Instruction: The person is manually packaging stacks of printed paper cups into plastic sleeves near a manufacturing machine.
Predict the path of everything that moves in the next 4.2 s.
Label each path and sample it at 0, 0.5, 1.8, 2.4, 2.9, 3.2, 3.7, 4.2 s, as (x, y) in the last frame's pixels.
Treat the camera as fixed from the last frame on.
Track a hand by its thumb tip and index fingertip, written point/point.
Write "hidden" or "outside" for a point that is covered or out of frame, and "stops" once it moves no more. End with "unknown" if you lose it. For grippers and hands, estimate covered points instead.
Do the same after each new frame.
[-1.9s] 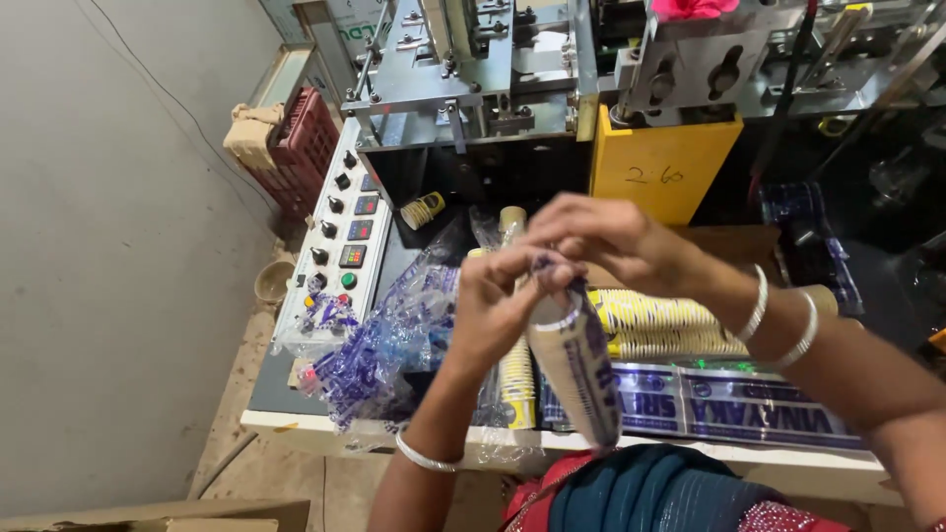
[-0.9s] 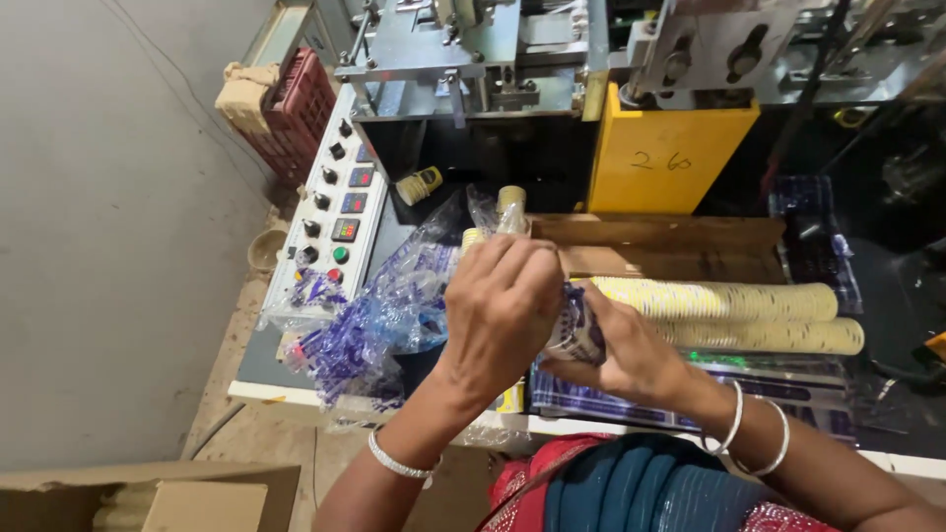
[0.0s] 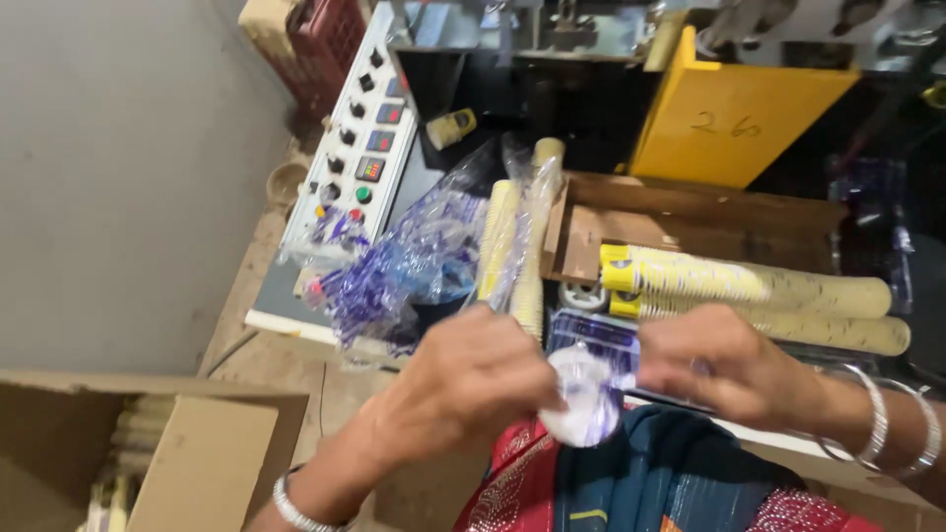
cup stack in printed plastic sleeve: (588, 384) (88, 433) hidden hidden hidden hidden hidden hidden
clear plastic sleeve with purple print: hidden hidden (437, 210) (429, 204) (575, 136) (563, 225) (607, 249) (698, 252)
left hand: (542, 411)/(548, 397) (444, 368)/(434, 326) (383, 249)/(380, 241) (404, 247)/(361, 194) (468, 275)/(443, 233) (543, 218)/(547, 212) (577, 223)/(594, 209) (534, 199)/(541, 194)
right hand: (653, 367)/(679, 381) (630, 282)/(627, 267) (712, 167)/(786, 161) (460, 253)/(445, 231) (600, 104)/(603, 115) (593, 202)/(608, 217) (663, 247)/(635, 204) (824, 279)/(808, 282)

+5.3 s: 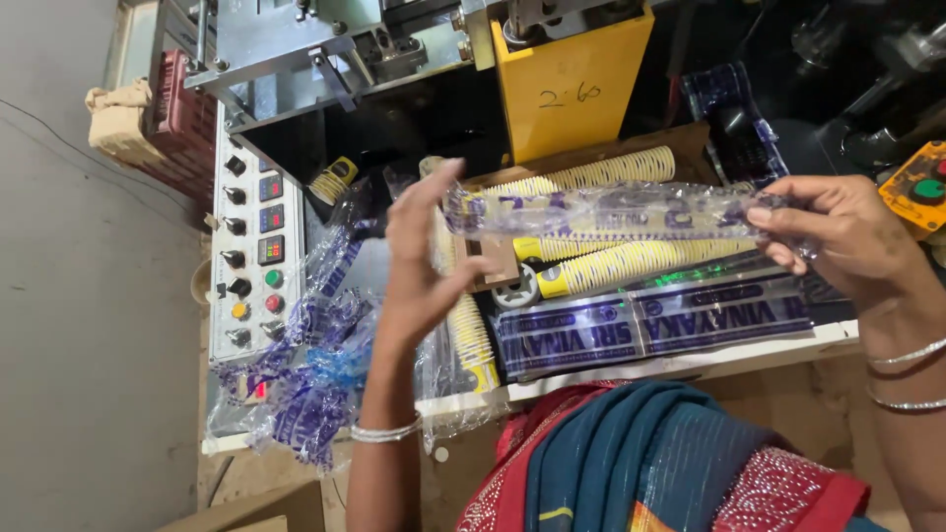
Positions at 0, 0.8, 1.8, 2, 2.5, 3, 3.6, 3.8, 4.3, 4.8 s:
long stack of yellow paper cups: (584, 176) (584, 176) (546, 195) (551, 195) (553, 189) (572, 188) (579, 299) (583, 302) (519, 339) (561, 347)
clear plastic sleeve with purple print: (606, 211) (650, 245) (660, 311) (673, 313) (605, 238) (585, 236) (523, 284) (366, 212) (437, 256) (524, 260)
left hand: (485, 240)/(444, 175) (506, 244)/(492, 224) (624, 225)/(636, 209) (616, 219)/(623, 212) (524, 239)/(513, 233) (517, 216)/(505, 212) (494, 230)/(494, 224) (282, 201)/(286, 212) (402, 265)/(400, 269) (525, 317)/(525, 310)
right hand: (760, 213)/(748, 213) (814, 249)/(808, 229) (643, 191)/(654, 190) (733, 176)/(743, 175) (737, 146)/(768, 131) (651, 200)/(649, 147) (565, 239)/(546, 192) (569, 239)/(536, 213) (477, 295)/(454, 289) (531, 290)/(512, 283)

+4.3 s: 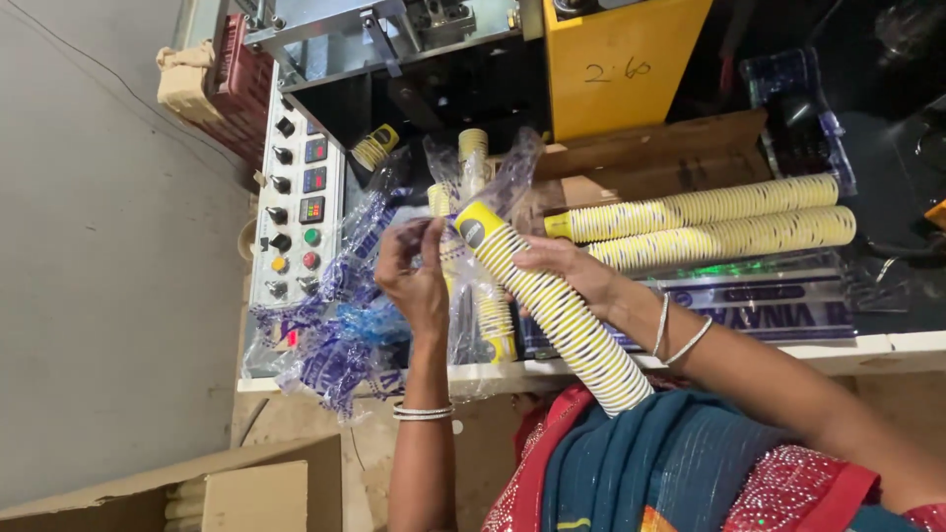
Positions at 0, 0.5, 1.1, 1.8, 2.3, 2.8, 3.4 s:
long stack of yellow paper cups: (554, 307) (596, 322) (665, 284) (694, 219) (736, 221) (685, 222) (734, 297)
clear plastic sleeve with purple print: (480, 214) (563, 227) (655, 259) (634, 190) (675, 200) (663, 204) (727, 236)
left hand: (444, 223)/(442, 227) (563, 285)/(563, 278) (649, 320)/(641, 320) (638, 166)/(639, 177) (711, 170)/(701, 177) (693, 127)/(674, 140) (665, 148)/(675, 162)
right hand: (516, 259)/(493, 253) (570, 262)/(551, 254) (792, 273)/(794, 277) (893, 187)/(885, 186) (735, 296)/(723, 235) (731, 262)/(730, 222) outside

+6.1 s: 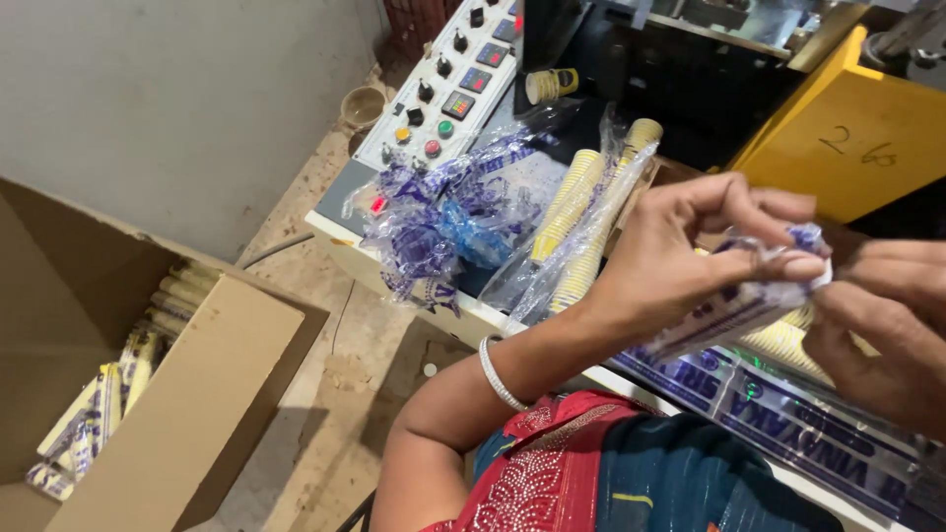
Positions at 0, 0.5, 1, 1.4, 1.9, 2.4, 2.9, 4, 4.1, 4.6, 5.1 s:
long stack of yellow paper cups: (732, 303) (756, 371) (668, 316) hidden hidden hidden hidden hidden hidden hidden hidden
long stack of yellow paper cups: (831, 331) (831, 331) (831, 331) (831, 331) (827, 343) (778, 264) (735, 258) (733, 232) stops
clear plastic sleeve with purple print: (746, 288) (757, 364) (670, 304) hidden hidden hidden hidden hidden hidden hidden hidden
left hand: (800, 268)/(768, 261) (795, 299)/(796, 264) (629, 355)/(626, 296) (191, 360)/(186, 309) (668, 284)/(708, 267) (730, 252)/(764, 213) (785, 295)/(851, 303) (671, 307)/(695, 279) (670, 304)/(686, 282) (644, 293)/(658, 279) (689, 291)/(716, 269)

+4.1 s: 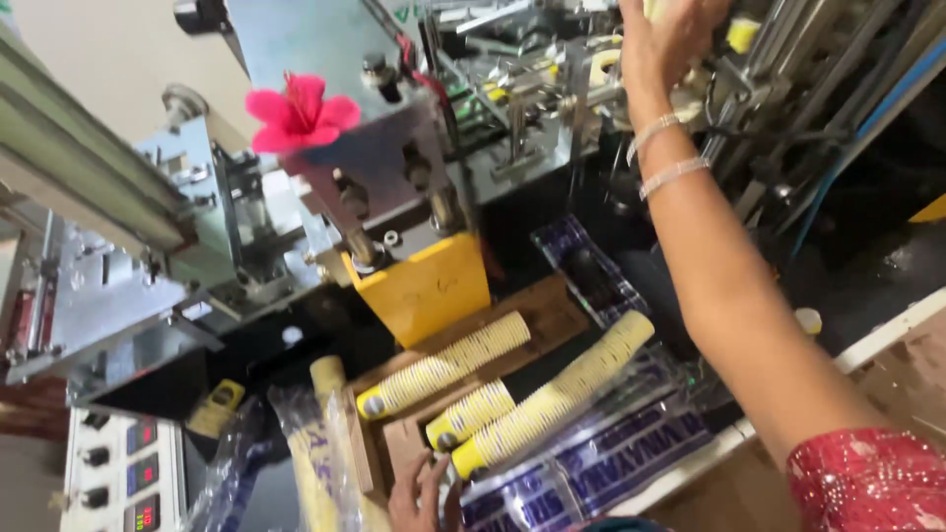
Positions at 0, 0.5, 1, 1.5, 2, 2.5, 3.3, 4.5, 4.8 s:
clear plastic sleeve with purple print: hidden hidden hidden hidden outside outside outside outside (332, 487)
short stack of yellow paper cups: (470, 415) (470, 415) (470, 415) (445, 448) (398, 490) (398, 490) hidden hidden hidden
long stack of yellow paper cups: (665, 12) (656, 32) (649, 204) (559, 371) (550, 376) (535, 404) stops
left hand: (457, 478)/(444, 457) (440, 480)/(434, 463) (444, 481)/(437, 451) (501, 478)/(486, 451) outside outside outside outside outside
right hand: outside (644, 39)/(704, 17) (667, 306)/(684, 273) (554, 393)/(547, 391) (598, 328)/(603, 317) outside (202, 508)/(207, 510) (394, 356)/(418, 394) (400, 370)/(397, 386)

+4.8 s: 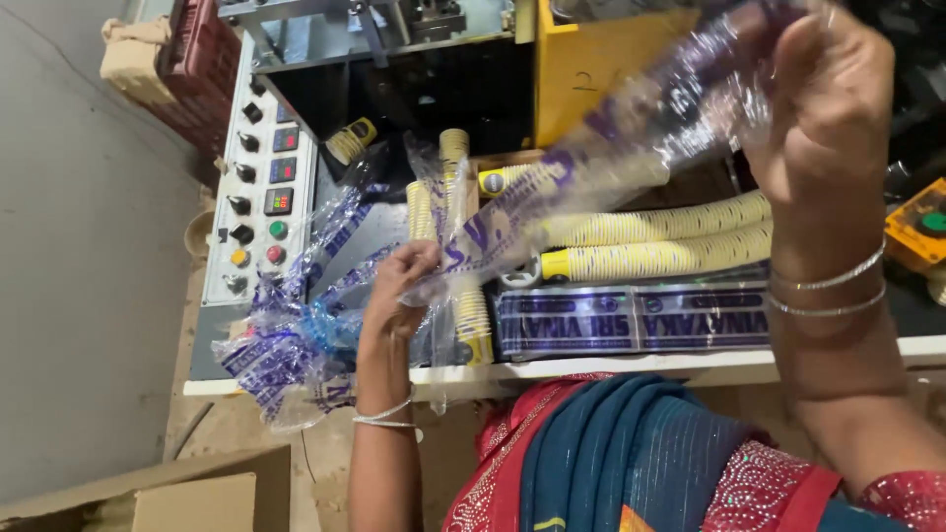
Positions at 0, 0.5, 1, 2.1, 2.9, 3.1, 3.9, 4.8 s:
long stack of yellow paper cups: (573, 176) (573, 176) (573, 176) (625, 285) (621, 303) (640, 313) (632, 316) (626, 306)
clear plastic sleeve with purple print: (606, 148) (608, 182) (641, 230) (584, 223) (670, 168) (644, 143) (733, 132) (666, 141)
left hand: (436, 254)/(434, 252) (486, 272)/(501, 276) (571, 218)/(567, 203) (560, 191)/(557, 193) (606, 210)/(607, 198) (597, 156)/(597, 155) (656, 148)/(649, 148) (605, 122)/(614, 137)
right hand: (787, 27)/(743, 61) (691, 94)/(695, 89) (643, 267)/(626, 275) (638, 212)/(613, 191) (642, 240)/(611, 217) (657, 246)/(627, 229) (652, 250)/(623, 224) (675, 256)/(617, 222)

